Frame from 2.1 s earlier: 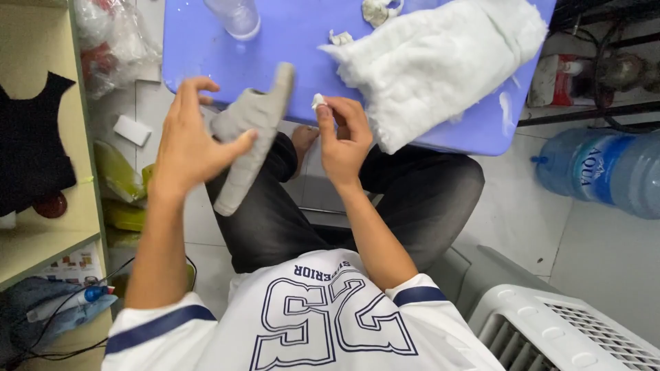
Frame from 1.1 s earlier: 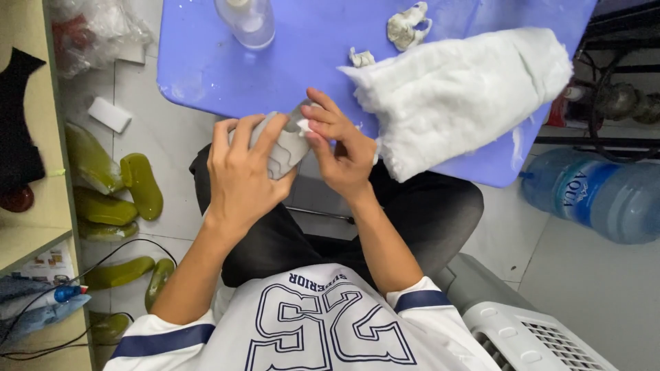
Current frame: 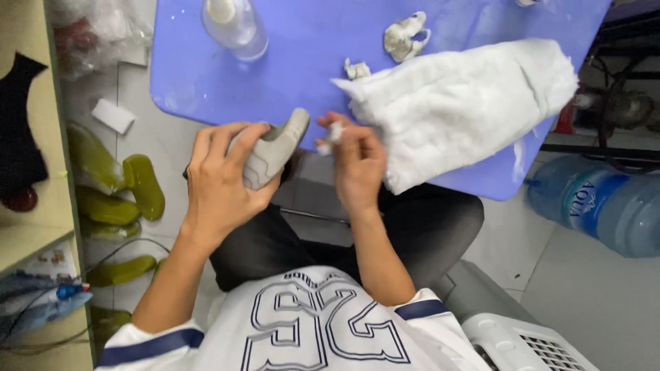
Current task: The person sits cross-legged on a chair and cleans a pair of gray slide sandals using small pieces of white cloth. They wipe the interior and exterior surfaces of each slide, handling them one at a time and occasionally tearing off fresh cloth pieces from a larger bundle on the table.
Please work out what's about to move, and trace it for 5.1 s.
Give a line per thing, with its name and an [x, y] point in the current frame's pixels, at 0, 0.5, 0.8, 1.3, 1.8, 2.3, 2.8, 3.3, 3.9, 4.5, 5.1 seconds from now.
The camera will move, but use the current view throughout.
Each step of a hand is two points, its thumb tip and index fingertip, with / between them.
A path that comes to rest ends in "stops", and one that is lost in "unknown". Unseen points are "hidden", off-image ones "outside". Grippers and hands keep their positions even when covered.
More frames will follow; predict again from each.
gray slide sandal: [272, 150] [293, 246] [287, 272] [250, 274] [245, 292] [240, 287] [245, 283] [253, 278] [261, 283] [255, 278] [243, 275]
small white cloth wad: [331, 137] [385, 194] [381, 240] [279, 310] [267, 338] [267, 325] [291, 285] [288, 292] [318, 239] [281, 304] [279, 298]
left hand: [277, 167]/[267, 128] [303, 258]/[307, 239] [312, 278]/[301, 261] [295, 287]/[285, 284] [285, 293]/[269, 286] [286, 293]/[270, 292] [294, 291]/[278, 293] [294, 289]/[277, 292] [297, 296]/[285, 291] [298, 283]/[281, 282] [307, 287]/[287, 286]
right hand: [344, 128]/[335, 137] [390, 209]/[377, 177] [390, 251]/[381, 223] [291, 324]/[276, 318] [295, 353]/[246, 305] [261, 324]/[255, 311] [282, 277]/[274, 277] [276, 288]/[272, 285] [326, 230]/[312, 224] [286, 305]/[274, 306] [277, 307]/[287, 301]

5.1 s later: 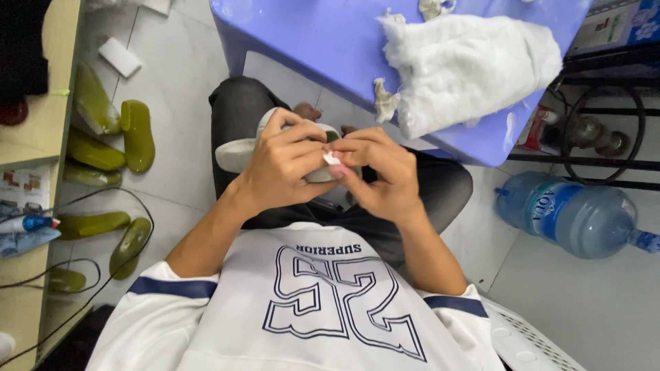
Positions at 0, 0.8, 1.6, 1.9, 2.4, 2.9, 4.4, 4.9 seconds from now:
gray slide sandal: [289, 149] [291, 147] [302, 153] [300, 153] [325, 158] [292, 142] [293, 142] [277, 148]
small white cloth wad: [331, 158] [330, 162] [329, 130] [329, 157] [370, 128] [304, 163] [312, 172] [328, 142]
left hand: [346, 169]/[328, 166] [341, 159]/[326, 159] [342, 156]/[328, 152] [338, 157]/[321, 154] [349, 179]/[332, 159] [318, 172]/[302, 162] [315, 176]/[300, 167] [290, 184]/[277, 169]
right hand: [329, 164]/[337, 163] [329, 165]/[333, 169] [329, 138]/[338, 147] [327, 164]/[334, 164] [379, 117]/[373, 128] [300, 172]/[305, 166] [313, 176]/[311, 176] [336, 138]/[327, 145]

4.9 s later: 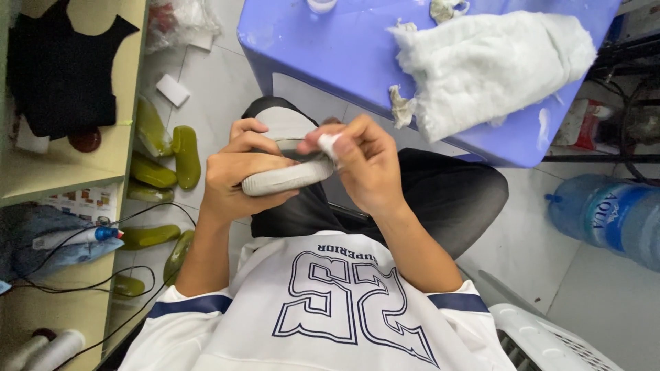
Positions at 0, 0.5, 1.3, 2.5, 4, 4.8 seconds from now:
gray slide sandal: [287, 153] [262, 149] [274, 143] [245, 146] [234, 136] [232, 127]
small white cloth wad: [330, 144] [293, 163] [287, 163] [275, 167] [282, 134] [275, 131]
left hand: [300, 185]/[288, 172] [287, 181]/[268, 165] [306, 174]/[287, 158] [267, 181]/[253, 160] [241, 145]/[220, 129] [243, 133]/[221, 119]
right hand: [337, 139]/[330, 147] [295, 167]/[297, 163] [290, 167]/[295, 171] [277, 176]/[280, 171] [284, 132]/[278, 129] [274, 136]/[268, 131]

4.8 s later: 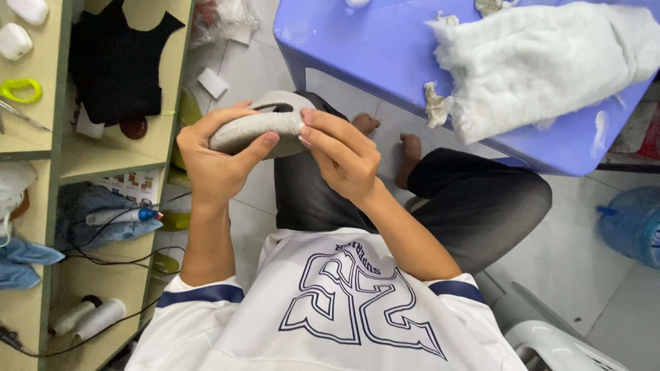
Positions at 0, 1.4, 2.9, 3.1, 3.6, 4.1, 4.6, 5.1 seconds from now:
gray slide sandal: [264, 124] [241, 144] [264, 104] [265, 105] [266, 108] [269, 121] [283, 127] [342, 149]
small white cloth wad: [304, 129] [298, 147] [302, 112] [305, 119] [307, 116] [298, 140] [352, 120] [416, 172]
left hand: [274, 130]/[254, 115] [213, 173]/[206, 147] [268, 103]/[224, 81] [268, 106]/[226, 86] [268, 111]/[226, 92] [254, 125]/[237, 96] [238, 87]/[266, 81] [308, 86]/[340, 83]
right hand: [303, 134]/[297, 129] [303, 147]/[298, 144] [300, 110]/[301, 103] [300, 114]/[301, 108] [300, 108]/[314, 122] [286, 138]/[289, 138] [351, 119]/[352, 114] [414, 178]/[418, 159]

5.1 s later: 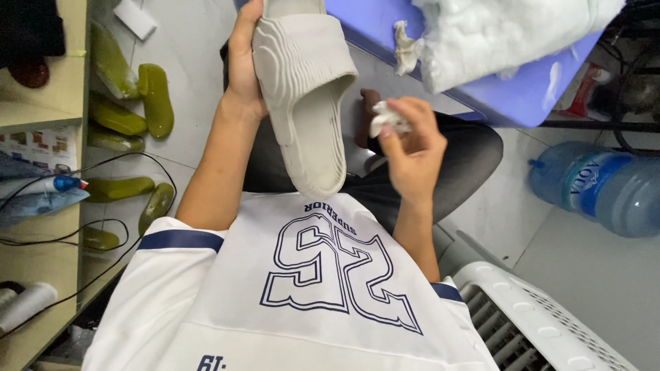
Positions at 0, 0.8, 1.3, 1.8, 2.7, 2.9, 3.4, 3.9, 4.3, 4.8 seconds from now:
gray slide sandal: [304, 91] [369, 41] outside outside [360, 36] [344, 63] [357, 48] [350, 55] [348, 64] [347, 65]
small white cloth wad: [387, 118] [397, 92] [393, 88] [387, 93] [404, 157] [415, 190] [410, 221] [408, 230] [405, 232] [416, 223]
left hand: [260, 5]/[299, 5] [338, 43]/[397, 52] [314, 60]/[300, 47] unknown
right hand: [384, 125]/[389, 104] [408, 91]/[406, 80] [395, 77]/[409, 49] [391, 85]/[395, 63] [411, 154]/[414, 141] [423, 192]/[426, 178] [418, 223]/[417, 214] [417, 229]/[416, 222] [413, 232]/[412, 225] [410, 223]/[419, 213]

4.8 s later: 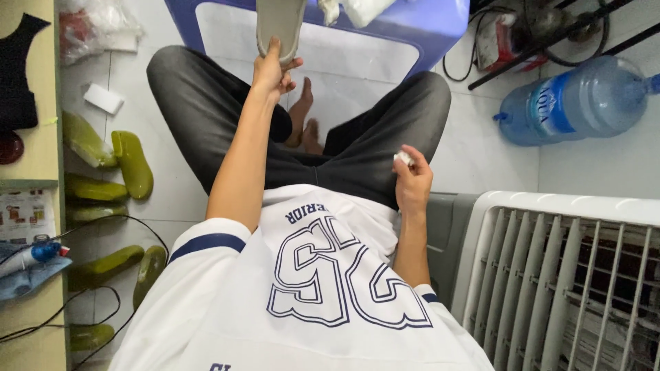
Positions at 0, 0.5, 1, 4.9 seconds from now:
gray slide sandal: [280, 19] [274, 12] [139, 82] [259, 11]
small white cloth wad: [403, 159] [349, 121] outside hidden
left hand: [274, 42]/[286, 57] [263, 42]/[279, 51] [151, 145]/[172, 164] [195, 171]/[198, 170]
right hand: [397, 161]/[402, 149] [359, 112]/[354, 107] outside outside

